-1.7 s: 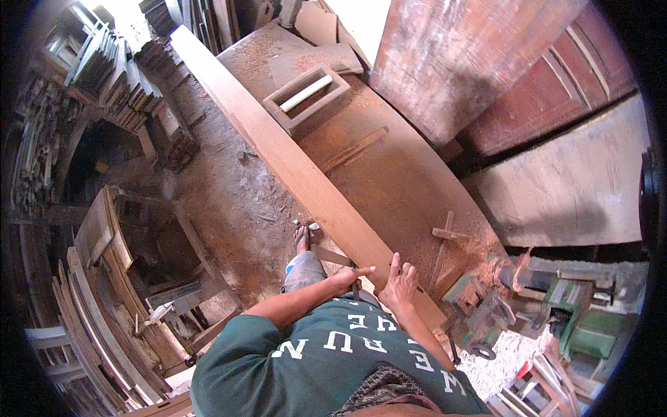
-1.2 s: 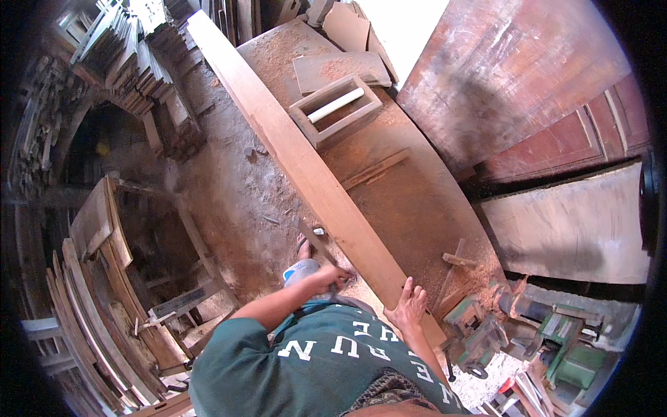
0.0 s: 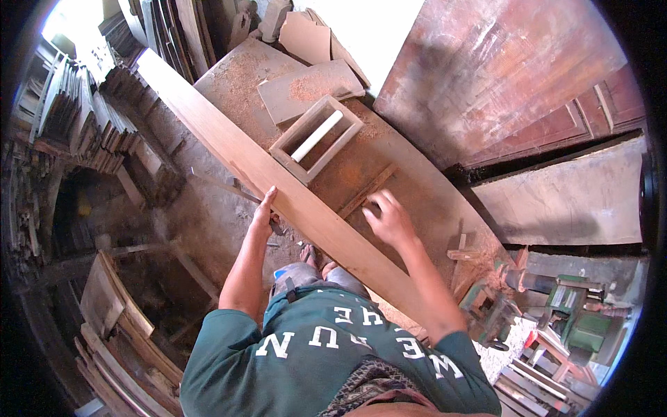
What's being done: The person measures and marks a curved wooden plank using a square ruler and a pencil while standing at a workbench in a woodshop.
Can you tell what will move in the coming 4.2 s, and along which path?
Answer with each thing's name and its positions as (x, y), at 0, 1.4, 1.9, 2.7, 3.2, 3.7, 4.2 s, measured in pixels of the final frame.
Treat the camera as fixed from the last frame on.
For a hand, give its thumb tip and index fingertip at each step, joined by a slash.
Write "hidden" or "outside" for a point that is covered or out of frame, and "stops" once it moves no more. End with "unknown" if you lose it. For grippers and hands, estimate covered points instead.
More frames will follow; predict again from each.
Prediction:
long wooden plank with mortise slot: (266, 179) (272, 193) (270, 197) (257, 197) (259, 161) (269, 161) (258, 142)
wooden box frame with white roller: (317, 139) (424, 180) (433, 192) stops
metal try square: (242, 194) (245, 201) (235, 199) (222, 209) (231, 173) (229, 156) (200, 175)
black pen: (368, 203) hidden hidden hidden (363, 229) (375, 196) (301, 173)
left hand: (272, 188)/(278, 197) (280, 198)/(283, 208) (275, 197)/(277, 204) (266, 211)/(262, 219) (260, 173)/(261, 185) (270, 160)/(271, 170) (233, 168)/(238, 173)
right hand: (366, 212)/(373, 200) (426, 177)/(434, 181) (417, 199)/(434, 197) (352, 257)/(360, 264) (342, 236)/(357, 234) (357, 209)/(376, 200) (288, 189)/(306, 148)

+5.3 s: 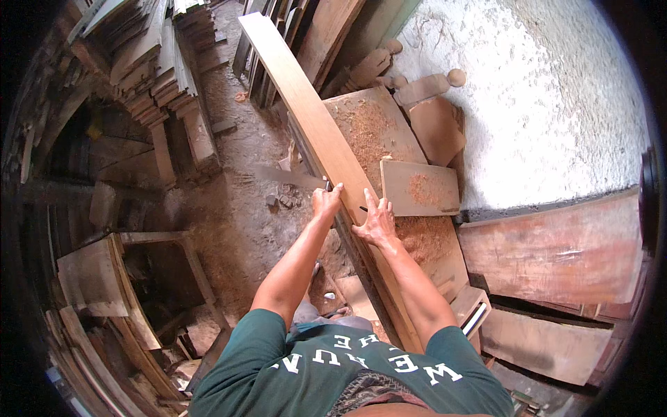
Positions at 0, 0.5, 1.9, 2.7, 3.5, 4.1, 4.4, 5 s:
long wooden plank with mortise slot: (347, 177) (344, 171) (400, 295) (421, 330) (424, 348) stops
metal try square: (305, 181) (338, 180) hidden (397, 336) (388, 327) (408, 319) (406, 317) (406, 324)
black pen: (364, 210) (365, 211) (389, 315) (420, 394) (436, 385) (432, 391) stops
left hand: (342, 186)/(329, 185) (342, 187)/(321, 175) (383, 270)/(368, 270) (407, 332)/(433, 319) (402, 323)/(428, 314) (420, 317)/(430, 306) (423, 312)/(429, 307) (424, 317)/(430, 314)
right hand: (355, 228)/(370, 189) (355, 230)/(371, 192) (380, 321)/(387, 314) (421, 391)/(423, 392) (429, 386)/(431, 386) (435, 388)/(432, 385) stops

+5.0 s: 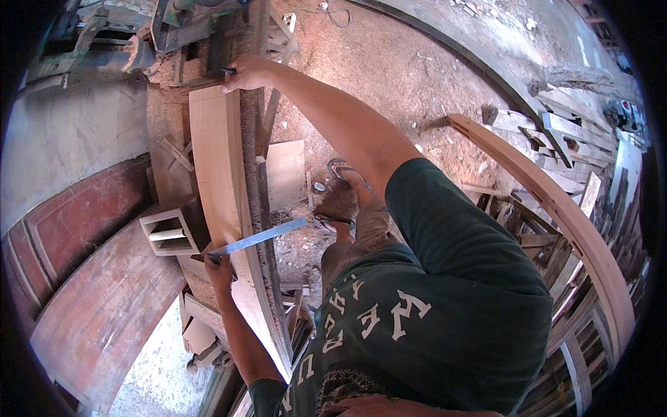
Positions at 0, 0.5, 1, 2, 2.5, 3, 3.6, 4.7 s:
long wooden plank with mortise slot: (225, 231) (231, 230) (234, 229) (281, 225) (281, 225) (281, 225) (266, 334) (249, 326)
metal try square: (247, 242) (254, 243) (252, 245) (286, 319) (323, 323) (317, 350) (290, 362) (302, 374)
black pen: (228, 71) (241, 70) (240, 82) (378, 164) (317, 261) (280, 323) (253, 310) (246, 317)
left hand: (226, 251)/(219, 251) (229, 253)/(223, 253) (232, 254)/(223, 254) (286, 329)/(278, 332) (327, 325)/(323, 323) (319, 353)/(317, 353) (294, 359)/(287, 363) (299, 372)/(299, 368)
right hand: (221, 95)/(233, 84) (231, 93)/(243, 83) (247, 95)/(234, 79) (373, 172)/(375, 166) (322, 269)/(319, 260) (281, 324)/(275, 322) (252, 313)/(242, 309) (246, 322)/(238, 318)

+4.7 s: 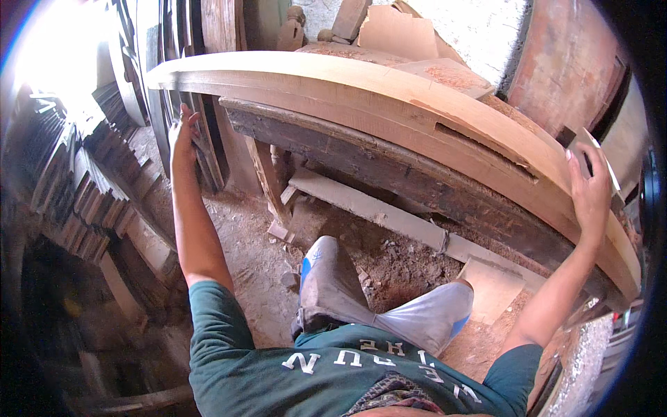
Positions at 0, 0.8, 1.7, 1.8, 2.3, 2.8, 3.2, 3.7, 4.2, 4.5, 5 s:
long wooden plank with mortise slot: (469, 117) (491, 139) (491, 139) (491, 139) (491, 139) (498, 136) (490, 136) (480, 128) (480, 127) (498, 128) (493, 131)
metal try square: (175, 109) (179, 143) (168, 159) (170, 169) (286, 197) (336, 154) (335, 149) (336, 149) (218, 111) (310, 89) (304, 94)
black pen: (586, 164) (514, 242) (492, 250) (489, 248) (499, 269) (580, 186) (565, 181) (540, 145) (533, 137) (528, 131) (533, 137)
left hand: (183, 107)/(187, 115) (200, 90)/(209, 92) (204, 130)/(207, 127) (204, 134)/(208, 135) (263, 178)/(270, 158) (330, 109)/(342, 67) (328, 108)/(332, 75) (333, 111)/(334, 76) (313, 101)/(321, 66) (315, 91)/(356, 58) (308, 89)/(344, 53)
right hand: (576, 151)/(580, 147) (501, 229)/(507, 236) (482, 240)/(487, 240) (477, 239)/(482, 238) (487, 261)/(494, 257) (557, 207)/(578, 174) (541, 205)/(561, 167) (523, 196)/(527, 127) (516, 195)/(514, 127) (512, 192)/(504, 136) (512, 196)/(506, 134)

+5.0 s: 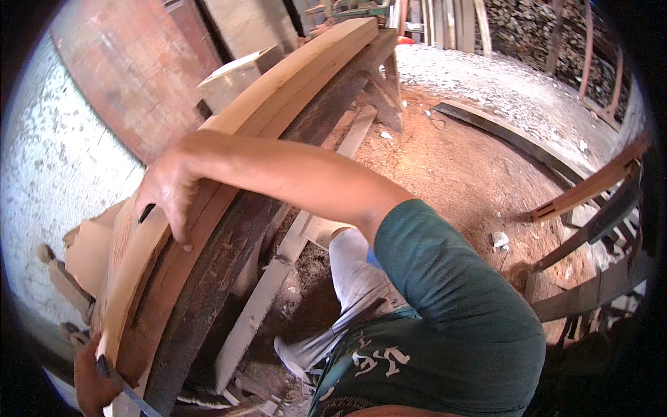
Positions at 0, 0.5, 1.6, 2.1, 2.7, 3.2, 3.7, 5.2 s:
long wooden plank with mortise slot: (144, 250) (137, 273) hidden (164, 187) (146, 259) stops
metal try square: (125, 388) (142, 402) hidden (170, 331) (178, 321) (154, 285) (181, 263) (182, 257)
black pen: (146, 213) (146, 211) (360, 178) (348, 190) (305, 219) (312, 220) (328, 207) (224, 253)
left hand: (121, 384)/(93, 343) (126, 397)/(92, 352) unknown
right hand: (190, 254)/(147, 237) (180, 250)/(137, 213) (352, 181)/(354, 183) (339, 195)/(337, 197) (295, 234)/(290, 232) (299, 233)/(277, 229) (317, 217)/(297, 210) (233, 256)/(209, 249)

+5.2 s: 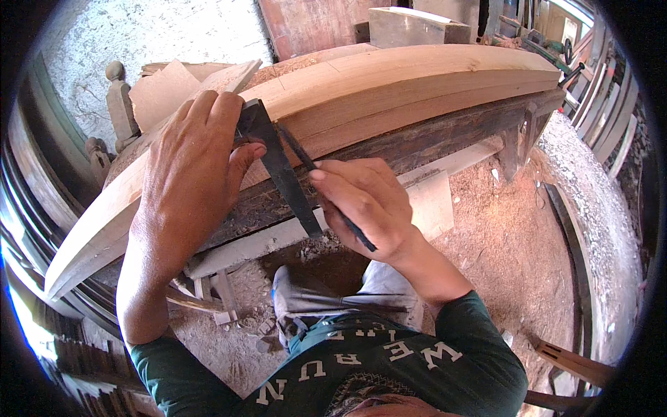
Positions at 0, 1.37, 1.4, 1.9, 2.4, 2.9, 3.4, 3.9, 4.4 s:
metal try square: (275, 158) (276, 158) (277, 159) (169, 214) (173, 212) (159, 221) (166, 215) (166, 215) (140, 218)
black pen: (327, 188) (338, 200) (346, 199) (388, 195) (338, 228) (316, 230) (294, 240) (284, 243) (288, 236)
left hand: (251, 145)/(231, 118) (254, 143)/(237, 107) (256, 143)/(239, 106) (136, 195)/(132, 159) (148, 199)/(141, 163) (134, 214)/(127, 172) (138, 204)/(132, 163) (141, 202)/(134, 161) (112, 207)/(106, 169)
right hand: (330, 194)/(320, 175) (333, 209)/(324, 189) (334, 203)/(326, 183) (378, 193)/(388, 181) (323, 218)/(312, 208) (305, 218)/(289, 215) (286, 228)/(268, 225) (277, 232)/(261, 230) (280, 229)/(265, 225)

